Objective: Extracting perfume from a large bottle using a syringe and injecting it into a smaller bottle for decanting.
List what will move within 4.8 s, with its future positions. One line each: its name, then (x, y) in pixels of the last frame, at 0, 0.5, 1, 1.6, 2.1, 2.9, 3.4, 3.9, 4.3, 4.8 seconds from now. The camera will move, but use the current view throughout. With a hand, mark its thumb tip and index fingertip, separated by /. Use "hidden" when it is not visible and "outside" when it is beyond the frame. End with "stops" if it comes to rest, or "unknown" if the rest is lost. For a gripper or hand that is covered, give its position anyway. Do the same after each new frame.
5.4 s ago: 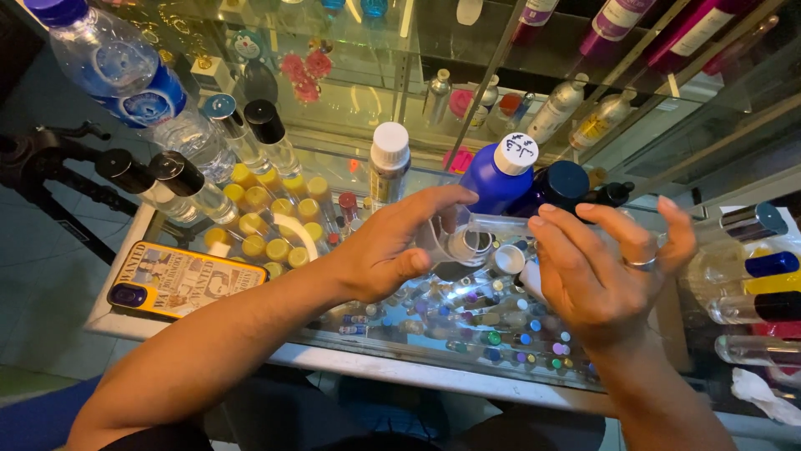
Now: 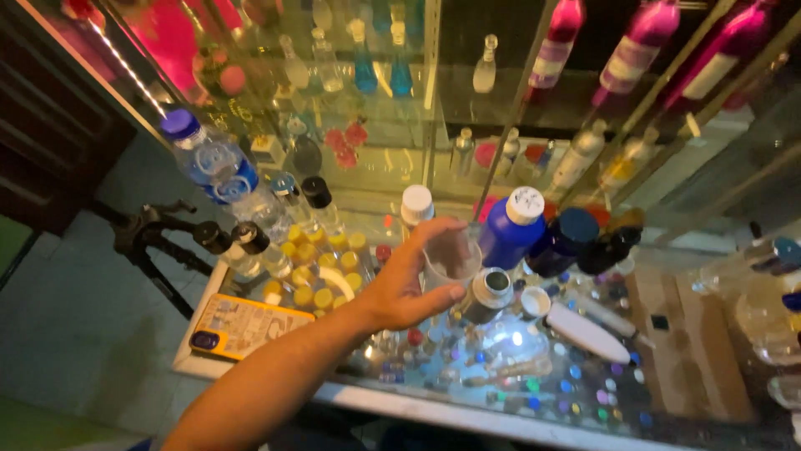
clear plastic measuring cup: (451, 259) (452, 265) (449, 261) (445, 264) (435, 262) (417, 282) (417, 279) (421, 280) stops
clear plastic syringe tube: (519, 367) (519, 367) (519, 367) (519, 367) (519, 367) (518, 374) (520, 371) (514, 355) (677, 315) (669, 297)
left hand: (463, 291)/(464, 223) (462, 295)/(462, 223) (459, 284)/(460, 223) (456, 289)/(458, 231) (455, 292)/(447, 231) (423, 313)/(433, 268) (422, 308)/(433, 264) (426, 307)/(443, 261) (431, 308)/(445, 265) (435, 317)/(445, 267)

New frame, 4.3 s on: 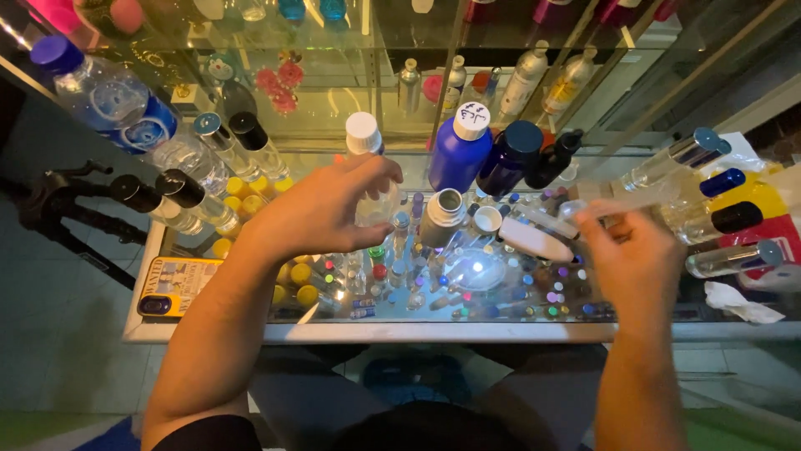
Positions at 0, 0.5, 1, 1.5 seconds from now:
clear plastic syringe tube: (613, 205) (606, 192) (596, 195) (596, 195)
white oblong handheld device: (536, 241) (536, 241) (530, 243) (540, 257)
left hand: (387, 232)/(396, 187) (392, 240)/(396, 189) (398, 241)/(396, 184) (404, 241)/(396, 187)
right hand: (576, 223)/(587, 219) (587, 218)/(610, 205) (528, 262)/(531, 230) (534, 285)/(544, 233)

